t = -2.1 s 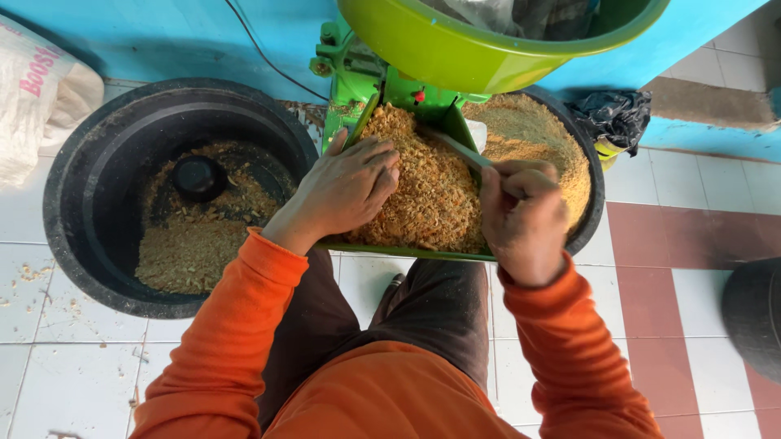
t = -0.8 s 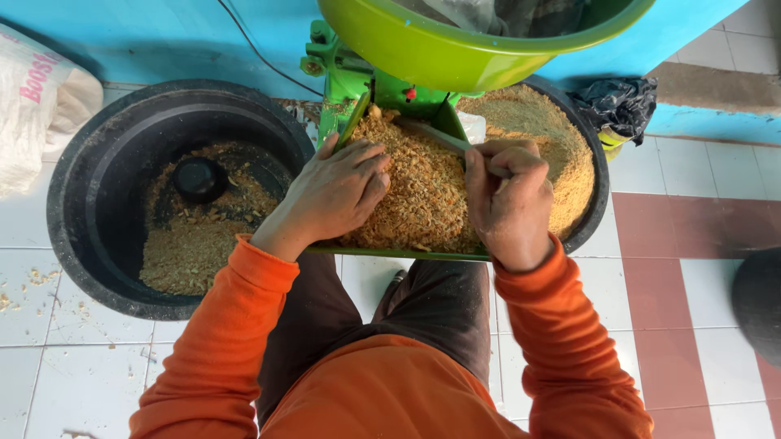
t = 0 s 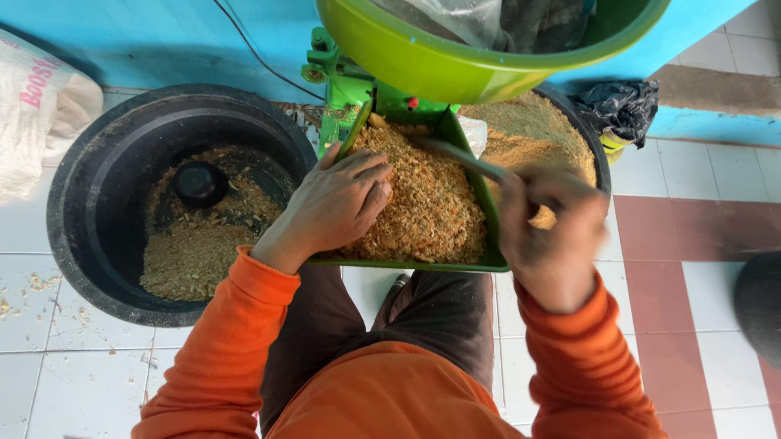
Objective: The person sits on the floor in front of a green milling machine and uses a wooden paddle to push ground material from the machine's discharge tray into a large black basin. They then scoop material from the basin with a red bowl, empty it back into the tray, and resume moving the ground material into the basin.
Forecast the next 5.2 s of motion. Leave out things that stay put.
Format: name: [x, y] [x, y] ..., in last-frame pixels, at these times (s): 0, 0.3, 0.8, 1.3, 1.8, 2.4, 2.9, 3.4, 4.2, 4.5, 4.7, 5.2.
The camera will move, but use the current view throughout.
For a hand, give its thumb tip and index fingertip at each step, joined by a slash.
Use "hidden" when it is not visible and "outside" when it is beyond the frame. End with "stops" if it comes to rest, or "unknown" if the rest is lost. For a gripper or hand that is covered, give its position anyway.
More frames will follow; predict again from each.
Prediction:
wooden paddle: [473, 165] [467, 163] [477, 188] [483, 183] [466, 168] [456, 171] [488, 186] [474, 188] [471, 184] [459, 170] [449, 178] [469, 179]
left hand: [385, 188]/[387, 169] [384, 189]/[386, 170] [378, 144]/[373, 143] [386, 133]/[384, 135] [368, 194]/[369, 171] [351, 190]/[352, 185] [359, 182]/[361, 181] [356, 178]/[361, 171] [367, 186]/[366, 168] stops
right hand: [509, 174]/[548, 182] [499, 198]/[528, 207] [513, 228]/[538, 235] [526, 217]/[556, 224] [492, 209]/[515, 211] [486, 211]/[509, 212] [528, 213]/[554, 213] [501, 225]/[523, 227] [500, 221]/[524, 221] [489, 216]/[508, 214] [485, 211]/[504, 210] [513, 220]/[534, 220]

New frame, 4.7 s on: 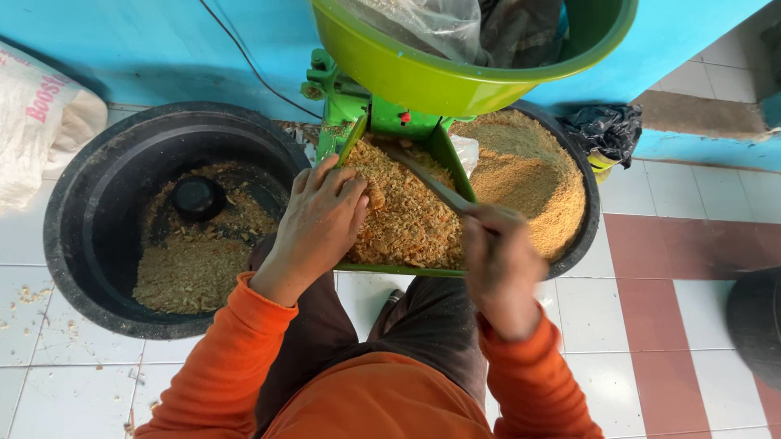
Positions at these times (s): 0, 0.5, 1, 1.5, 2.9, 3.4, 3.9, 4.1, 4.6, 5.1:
wooden paddle: [439, 188] [459, 189] [457, 198] [456, 202] [440, 187] [472, 201] [448, 192] [438, 187] stops
right hand: [475, 220]/[492, 219] [501, 228]/[520, 227] [491, 235]/[504, 239] [480, 235]/[493, 234] [462, 229]/[471, 223] [508, 234]/[520, 228] [463, 235]/[470, 229] [453, 233]/[457, 223] [460, 223]/[460, 211] [455, 227]/[458, 213]

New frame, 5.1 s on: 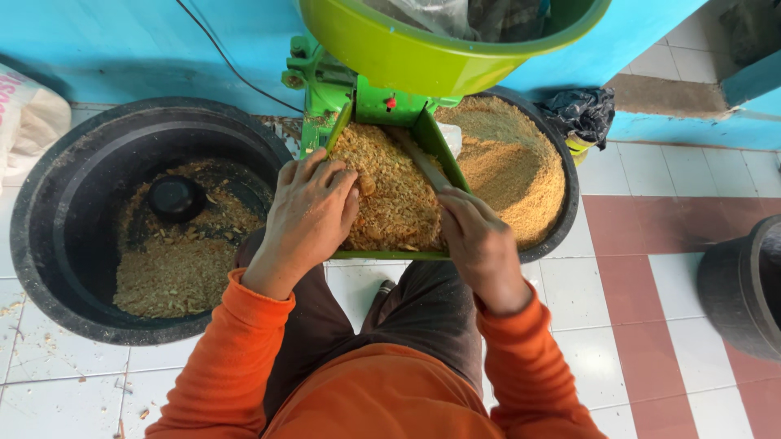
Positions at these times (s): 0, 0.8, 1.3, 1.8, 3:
wooden paddle: [428, 168] [475, 185] [436, 168] [439, 171] [449, 171]
left hand: [352, 193]/[350, 174] [364, 199]/[362, 180] [357, 183]/[366, 181] [371, 155]/[366, 141] [378, 167]/[380, 161]
right hand: [445, 211]/[447, 196] [521, 221]/[523, 208] [459, 207]/[460, 197] [465, 214]/[467, 205] [489, 204]/[487, 198]

